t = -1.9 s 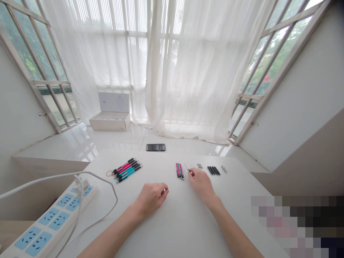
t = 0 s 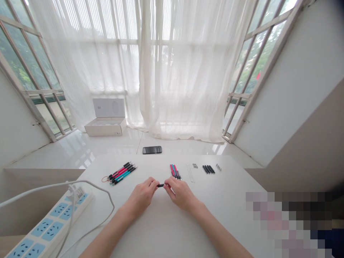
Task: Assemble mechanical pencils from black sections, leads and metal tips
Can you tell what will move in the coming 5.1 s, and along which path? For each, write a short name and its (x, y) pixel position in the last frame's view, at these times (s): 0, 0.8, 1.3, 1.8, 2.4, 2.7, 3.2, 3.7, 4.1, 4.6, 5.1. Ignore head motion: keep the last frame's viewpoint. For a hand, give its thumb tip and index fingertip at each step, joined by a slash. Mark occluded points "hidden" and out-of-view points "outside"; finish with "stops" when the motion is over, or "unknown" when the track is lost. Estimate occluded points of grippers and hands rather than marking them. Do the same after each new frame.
teal pen barrel: (156, 186) (157, 187) (154, 188) (155, 188) (145, 188) (145, 189) (145, 190) (146, 190) (148, 189) (155, 188) (157, 188)
silver metal pen tip: (161, 180) (163, 183) (164, 185) (174, 176) (185, 165) (208, 163) (223, 172) (221, 171) stops
left hand: (155, 188)/(159, 187) (158, 189)/(160, 191) (160, 190)/(158, 190) (160, 190)/(161, 186) (158, 188)/(160, 186) (159, 190)/(159, 191) (160, 192)/(160, 191) (160, 192)/(161, 193) (159, 191)/(165, 189) (162, 191)/(164, 192) (160, 192)/(161, 192)
right hand: (166, 187)/(165, 187) (166, 186)/(169, 195) (164, 189)/(166, 192) (165, 188)/(162, 189) (188, 167)/(186, 165) (209, 163)/(207, 162) (225, 175)/(224, 175) (223, 173)/(222, 174) (222, 166)/(226, 166) (162, 190)/(166, 196) (166, 188)/(165, 194)

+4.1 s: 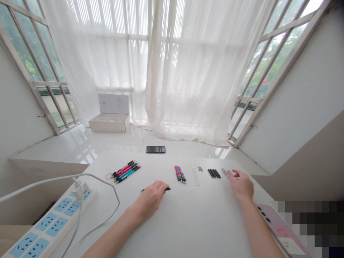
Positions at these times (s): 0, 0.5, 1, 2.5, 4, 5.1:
teal pen barrel: (154, 190) (161, 190) (162, 190) (162, 192) (160, 185) (161, 189)
black pen grip section: (167, 189) (166, 189) (167, 189) (167, 190) (207, 171) (208, 176)
right hand: (228, 170)/(231, 171) (168, 191)/(170, 198) (171, 190)/(170, 195) (170, 188)/(168, 190) (206, 171)/(207, 171) (210, 179)/(212, 180)

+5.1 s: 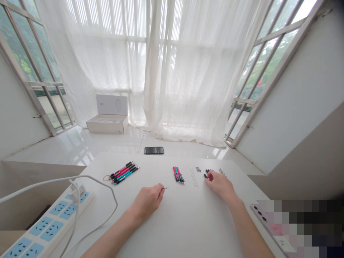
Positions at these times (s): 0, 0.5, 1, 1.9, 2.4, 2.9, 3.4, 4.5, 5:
teal pen barrel: (160, 190) (159, 191) (160, 191) (161, 192) (161, 190) (161, 192) (162, 192) (164, 191) (166, 192)
small pen spring: (166, 188) (166, 190) (167, 190) (195, 172) (200, 171) stops
thin white pen refill: hidden hidden hidden (168, 191) (168, 188) (168, 189) (169, 186) (195, 176) (196, 177)
right hand: (208, 179)/(210, 181) (206, 173)/(207, 176) (187, 174)/(188, 179) (197, 174)/(195, 175) (202, 171)/(199, 170) (172, 190)/(171, 193) (170, 185)/(172, 189) (197, 175)/(196, 175) (169, 195)/(166, 196)

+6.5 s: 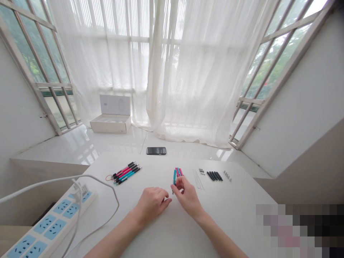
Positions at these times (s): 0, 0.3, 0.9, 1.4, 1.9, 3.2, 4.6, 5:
teal pen barrel: (175, 179) (189, 172) (186, 175) (189, 175) stops
teal pen barrel: (129, 176) (129, 176) (129, 176) (129, 177) (153, 180) (163, 194) (162, 190) (153, 191)
black pen grip section: (137, 170) (137, 170) (137, 170) (148, 174) (159, 178) (167, 193) (166, 190) (160, 187)
silver metal pen tip: hidden hidden hidden hidden (165, 176) hidden (181, 177) (208, 175)
left hand: (170, 200)/(167, 201) (168, 198)/(167, 201) (155, 186)/(156, 186) (140, 178)/(140, 172) (151, 182)/(153, 182) (166, 196)/(163, 195) (163, 192)/(168, 190) (161, 189)/(162, 190)
right hand: (173, 185)/(176, 186) (191, 176)/(192, 180) (188, 178)/(187, 181) (190, 176)/(188, 178) (184, 181)/(182, 182) (172, 190)/(176, 201) (184, 180)/(181, 178) (210, 177)/(206, 176)

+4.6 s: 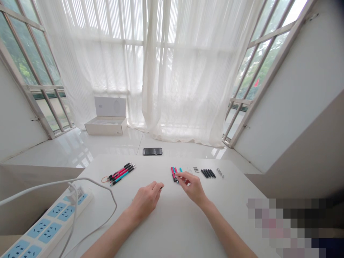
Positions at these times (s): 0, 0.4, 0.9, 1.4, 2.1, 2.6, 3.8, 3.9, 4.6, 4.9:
teal pen barrel: (157, 188) (149, 189) (151, 191) (153, 193) (157, 194) (158, 190) stops
silver metal pen tip: (176, 175) (202, 172) (206, 179) (224, 179) stops
right hand: (179, 178)/(176, 177) (204, 174)/(200, 174) (209, 181)/(206, 183) (227, 181)/(225, 182) (166, 189)/(166, 193) (166, 188)/(165, 192) (164, 189)/(163, 187) (165, 186)/(164, 191) stops

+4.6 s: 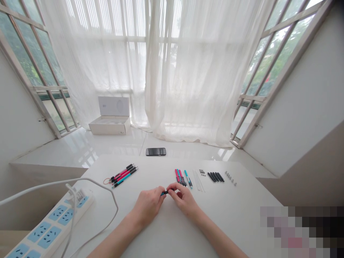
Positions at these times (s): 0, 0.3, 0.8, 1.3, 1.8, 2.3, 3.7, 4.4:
black pen grip section: (167, 192) (166, 191) (173, 186) (179, 185) (219, 168) (222, 171) (212, 176) hidden
left hand: (163, 196)/(164, 196) (163, 194)/(165, 195) (161, 194)/(165, 192) (162, 194)/(162, 198) (163, 196)/(163, 199) (163, 197)/(164, 201) (164, 201)/(165, 205) (166, 199)/(163, 205)
right hand: (169, 190)/(167, 192) (171, 192)/(168, 193) (176, 187)/(174, 184) (180, 187)/(178, 185) (222, 168)/(223, 169) (220, 171)/(218, 169) (212, 180)/(211, 180) (175, 195)/(175, 195)

